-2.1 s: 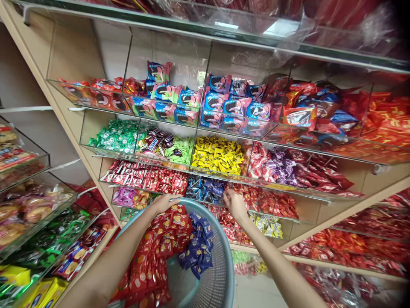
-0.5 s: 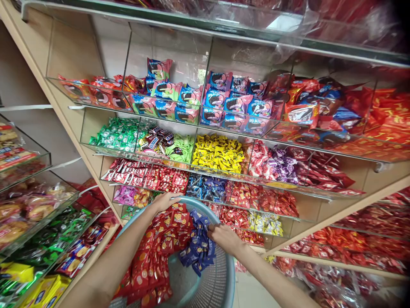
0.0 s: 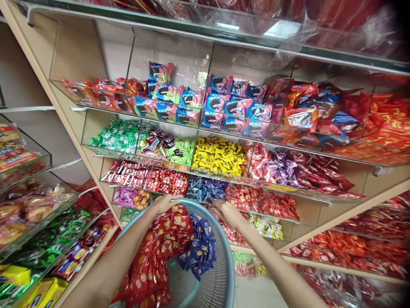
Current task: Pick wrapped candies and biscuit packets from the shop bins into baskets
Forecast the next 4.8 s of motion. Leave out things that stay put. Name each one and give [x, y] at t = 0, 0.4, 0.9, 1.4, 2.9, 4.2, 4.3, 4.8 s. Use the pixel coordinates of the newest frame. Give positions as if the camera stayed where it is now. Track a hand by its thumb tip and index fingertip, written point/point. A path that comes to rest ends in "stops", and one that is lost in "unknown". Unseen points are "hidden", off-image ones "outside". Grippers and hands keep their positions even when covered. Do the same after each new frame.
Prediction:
light blue plastic basket: [179, 261] [177, 252] [177, 250] [177, 256] [177, 262] [177, 252] [177, 254] [179, 262]
right hand: [213, 208]/[212, 210] [213, 186]/[213, 182] [213, 184]/[212, 184] [215, 187]/[213, 188] [203, 264]/[196, 259] [213, 184]/[211, 184] [214, 188]/[211, 187] [204, 235]/[204, 238]

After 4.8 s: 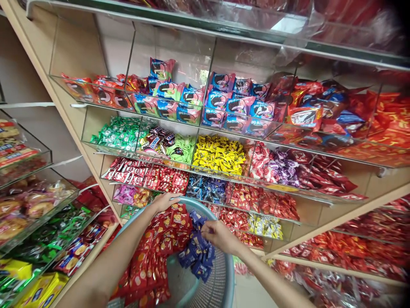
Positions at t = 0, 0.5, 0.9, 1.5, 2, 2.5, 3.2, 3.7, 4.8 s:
light blue plastic basket: [177, 260] [176, 260] [177, 258] [176, 249] [176, 247] [176, 250] [177, 260] [176, 260] [175, 250]
small bunch of blue wrapped candies: hidden hidden hidden hidden hidden [215, 185] [215, 231] [207, 246] hidden
right hand: [203, 233]/[203, 236] [202, 245]/[199, 244] [204, 221]/[206, 224] unknown

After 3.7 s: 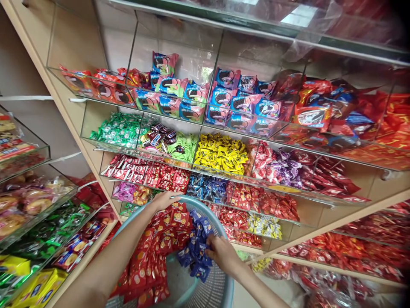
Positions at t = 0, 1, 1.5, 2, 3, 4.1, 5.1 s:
light blue plastic basket: [176, 259] [175, 248] [175, 246] [176, 246] [176, 257] [176, 254] [176, 250]
right hand: [209, 250]/[208, 246] [215, 182]/[218, 180] unknown

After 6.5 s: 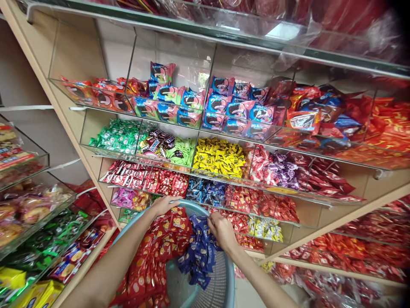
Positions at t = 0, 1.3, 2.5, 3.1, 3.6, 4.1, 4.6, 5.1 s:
light blue plastic basket: [177, 262] [175, 253] [175, 256] [175, 263] [175, 264] [175, 264] [175, 259] [175, 257]
small bunch of blue wrapped candies: hidden hidden [209, 222] [209, 223] [202, 230] hidden hidden hidden
right hand: [211, 219]/[210, 223] [211, 183]/[213, 187] [212, 220]/[215, 227] [212, 220]/[217, 227] [205, 234]/[210, 240] [208, 243]/[209, 243] [205, 241]/[206, 240] [215, 207]/[217, 211]

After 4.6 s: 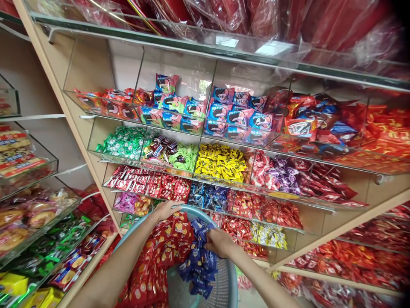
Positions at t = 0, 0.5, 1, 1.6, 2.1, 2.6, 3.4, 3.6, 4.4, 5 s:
small bunch of blue wrapped candies: hidden hidden hidden hidden [218, 194] [210, 237] hidden hidden hidden hidden
right hand: [207, 247]/[209, 245] [217, 212]/[219, 216] [215, 199]/[214, 192] [213, 196]/[213, 193] [216, 192]/[215, 191] [211, 238]/[212, 239] [215, 241]/[214, 244] [224, 214]/[222, 217] [216, 188]/[217, 184] [218, 189]/[218, 183]

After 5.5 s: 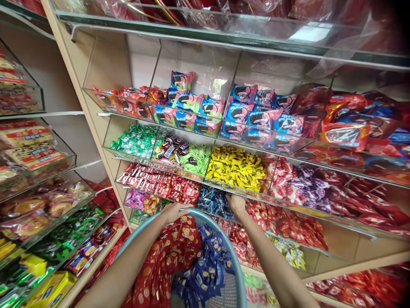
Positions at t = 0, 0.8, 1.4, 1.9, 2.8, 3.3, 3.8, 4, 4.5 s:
light blue plastic basket: [182, 269] [184, 275] [184, 274] [183, 268] [182, 260] [182, 260] [183, 263] [184, 265] [184, 275]
small bunch of blue wrapped candies: hidden hidden hidden hidden hidden hidden hidden [230, 200] [233, 231]

